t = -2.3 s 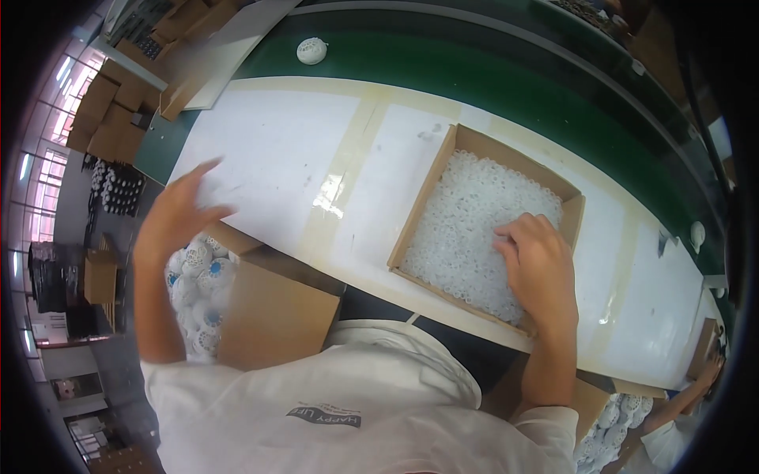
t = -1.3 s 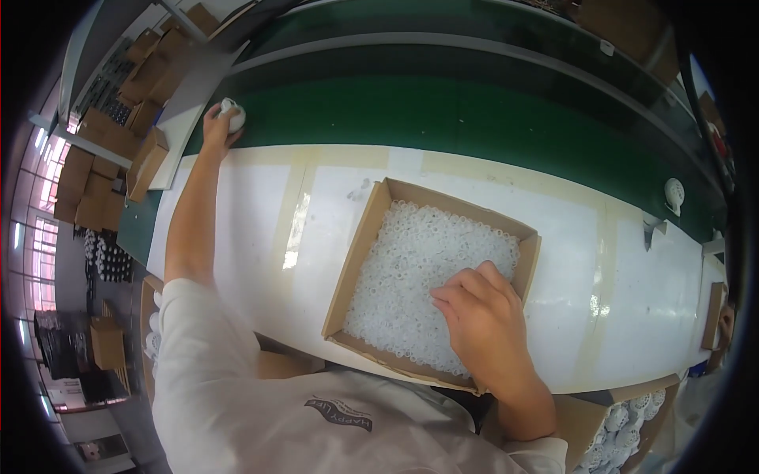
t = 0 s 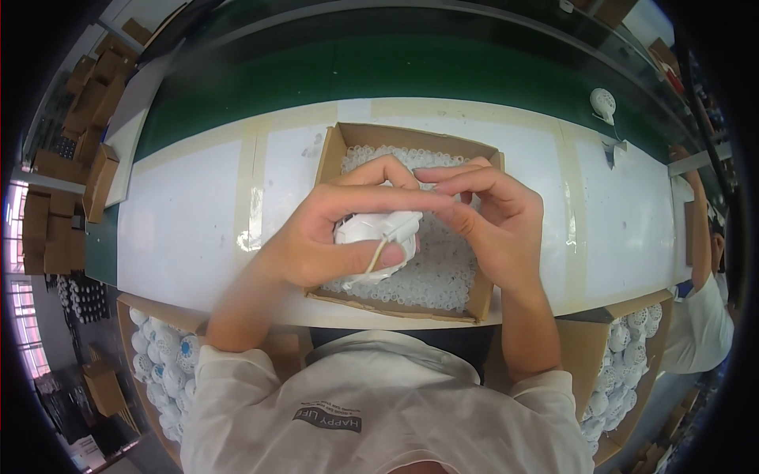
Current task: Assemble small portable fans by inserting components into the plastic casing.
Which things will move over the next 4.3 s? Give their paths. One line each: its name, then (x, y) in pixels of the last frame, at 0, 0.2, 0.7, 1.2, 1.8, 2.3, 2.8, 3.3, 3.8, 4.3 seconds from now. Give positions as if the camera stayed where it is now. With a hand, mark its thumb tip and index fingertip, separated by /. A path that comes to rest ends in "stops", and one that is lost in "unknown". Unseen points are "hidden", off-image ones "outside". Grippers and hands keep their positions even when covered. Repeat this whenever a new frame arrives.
white round mini fan head with wires: (377, 243) (372, 254) (386, 251) (385, 280) (381, 219) (354, 160) (369, 167) (382, 181) (382, 186) (393, 214)
small translucent plastic ring: hidden (420, 227) (434, 238) (442, 241) hidden hidden hidden hidden hidden hidden
small translucent plastic ring: hidden hidden hidden hidden hidden hidden (410, 181) (421, 177) (429, 177) (425, 202)
left hand: (400, 263)/(440, 194) (386, 265)/(427, 174) (409, 284)/(427, 177) (410, 251)/(449, 201) (388, 195)/(416, 147) (331, 123)/(360, 93) (357, 146)/(359, 119) (378, 184)/(362, 151) (387, 197)/(366, 158) (413, 230)/(419, 163)
right hand: (438, 201)/(441, 177) (421, 236)/(425, 215) (425, 254)/(425, 232) (437, 243)/(448, 244) (428, 213)/(431, 200) (429, 204)/(431, 202) (416, 193)/(414, 172) (421, 193)/(422, 165) (425, 194)/(425, 169) (420, 212)/(422, 189)

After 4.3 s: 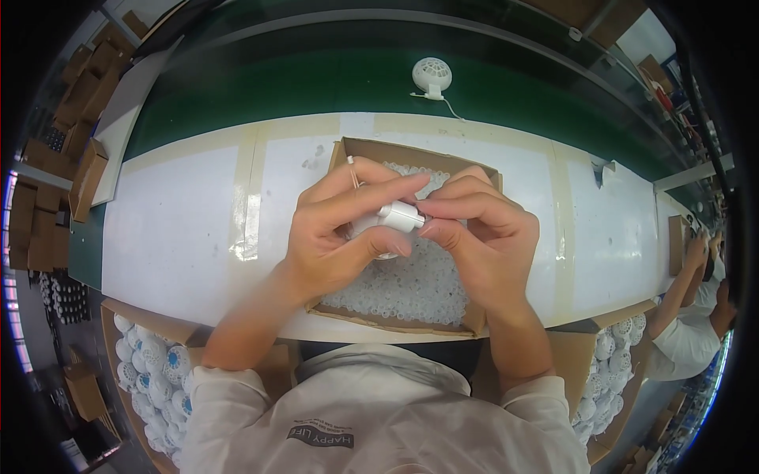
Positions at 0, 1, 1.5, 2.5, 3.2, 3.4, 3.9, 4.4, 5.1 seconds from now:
white round mini fan head with wires: (385, 230) (394, 239) (378, 214) (410, 223) (136, 400) hidden hidden hidden hidden
white round mini fan head with wires: (432, 75) (432, 75) (432, 75) (432, 75) (432, 75) (432, 75) (233, 90) (290, 72) (340, 150)
left hand: (408, 247)/(417, 181) (409, 203)/(427, 173) (410, 231)/(404, 148) (424, 246)/(427, 168) (141, 406)/(126, 391) (124, 339)/(112, 317) (242, 96)/(236, 70) (288, 75)/(266, 46) (340, 156)/(344, 111)
right hand: (415, 230)/(419, 207) (418, 222)/(426, 210) (411, 251)/(412, 201) (427, 243)/(430, 195) (452, 213)/(451, 205) (450, 221)/(448, 211) (431, 225)/(432, 222) (423, 226)/(425, 224) (432, 218)/(424, 206)

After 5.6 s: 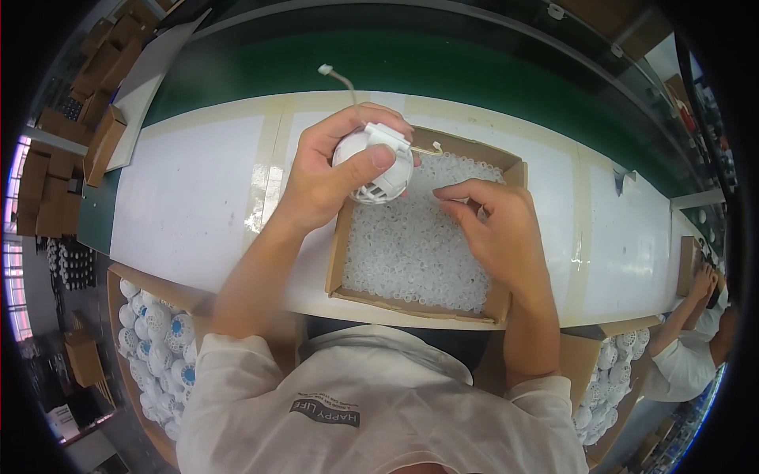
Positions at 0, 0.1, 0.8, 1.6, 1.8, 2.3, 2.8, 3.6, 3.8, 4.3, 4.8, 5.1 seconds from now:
white round mini fan head with wires: (372, 166) (372, 171) (391, 214) (409, 227) (417, 235) (422, 238) (417, 213) (430, 238) (421, 238) (391, 170) (388, 156) (385, 153)
small translucent plastic ring: (436, 198) (434, 202) (468, 225) (464, 216) (468, 212) (467, 208) hidden hidden hidden hidden hidden hidden
left hand: (388, 154)/(402, 131) (387, 163)/(404, 138) (404, 223)/(429, 193) (446, 244)/(468, 191) (448, 217)/(472, 173) (449, 197)/(467, 192) (452, 244)/(464, 159) (463, 281)/(481, 202) (465, 287)/(489, 186) (391, 134)/(407, 95) (422, 177)/(430, 113) (421, 171)/(436, 120)
right hand: (450, 208)/(448, 199) (448, 212)/(448, 204) (460, 236)/(469, 209) (446, 231)/(464, 211) (451, 227)/(469, 208) (475, 205)/(483, 205) (456, 232)/(462, 208) (441, 249)/(443, 215) (448, 245)/(449, 214) (460, 207)/(462, 195) (466, 205)/(471, 199) (461, 204)/(464, 196)

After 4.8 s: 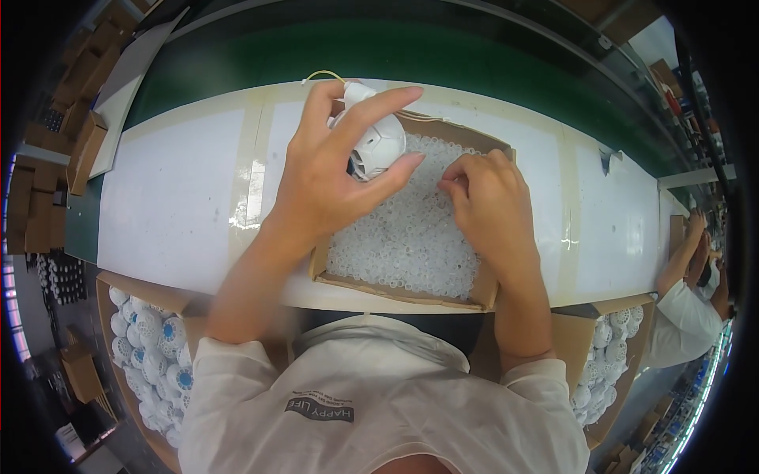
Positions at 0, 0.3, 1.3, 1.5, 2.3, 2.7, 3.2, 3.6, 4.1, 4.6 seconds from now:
white round mini fan head with wires: (371, 142) (368, 140) (374, 143) (370, 143) (385, 157) (396, 167) (415, 197) (424, 215) (422, 206) (382, 131)
small translucent plastic ring: hidden hidden hidden (434, 175) (460, 152) (437, 162) (456, 172) (461, 176) (459, 170) hidden
left hand: (407, 160)/(413, 95) (405, 155)/(419, 102) (405, 156)/(424, 111) (404, 154)/(420, 108) (405, 165)/(433, 125) (409, 180)/(427, 114) (414, 202)/(451, 132) (436, 237)/(462, 132) (431, 225)/(459, 135) (403, 164)/(383, 38)
right hand: (452, 188)/(457, 182) (447, 188)/(450, 179) (438, 193)/(440, 184) (440, 187)/(448, 186) (463, 159)/(464, 143) (443, 177)/(446, 156) (451, 184)/(451, 161) (467, 184)/(469, 174) (456, 180)/(461, 161) (463, 183)/(465, 175)

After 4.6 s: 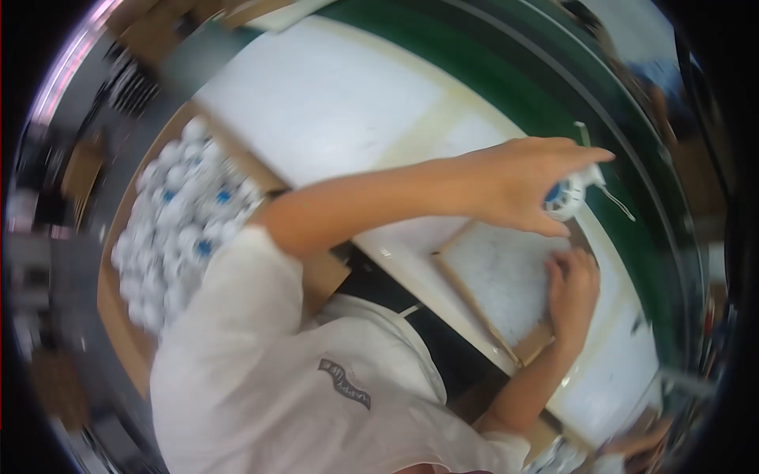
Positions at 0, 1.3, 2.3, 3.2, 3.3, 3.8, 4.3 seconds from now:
left hand: (558, 223)/(607, 147) (219, 126)/(225, 109) (497, 159)/(519, 161) (505, 166)/(522, 170) (506, 166)/(522, 170) (511, 165)/(528, 170) (513, 167)/(526, 172)
right hand: (555, 265)/(561, 260) (564, 256)/(562, 249) (516, 255)/(519, 256) (525, 252)/(531, 249) stops

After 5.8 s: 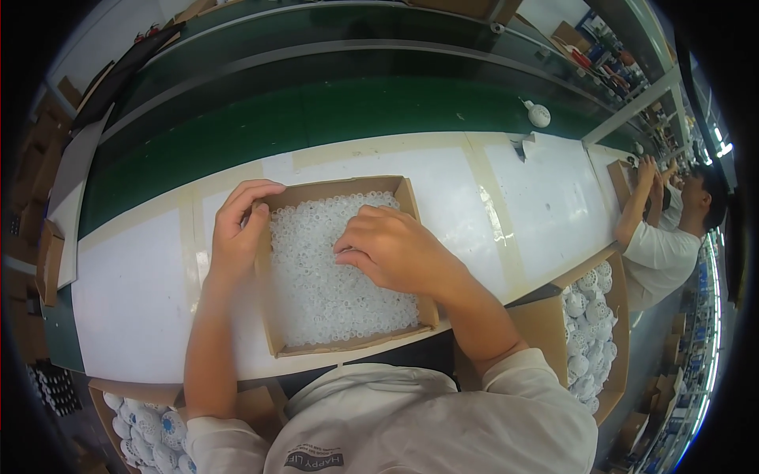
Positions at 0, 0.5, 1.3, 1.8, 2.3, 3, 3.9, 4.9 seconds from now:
white round mini fan head with wires: (538, 115) (538, 115) (538, 115) (538, 115) (538, 115) (476, 105) (254, 235) (292, 228)
left hand: (263, 206)/(279, 194) (265, 206)/(282, 193) (263, 209)/(280, 194) (258, 212)/(273, 197) (271, 159)/(290, 138) (467, 115)/(437, 83) (295, 190)/(298, 181) (331, 232)/(315, 178)
right hand: (346, 259)/(346, 253) (348, 251)/(344, 245) (344, 260)/(349, 253) (336, 253)/(339, 245) (339, 262)/(347, 257) (355, 274)/(359, 271) (362, 222)/(356, 206) (351, 217)/(347, 200)

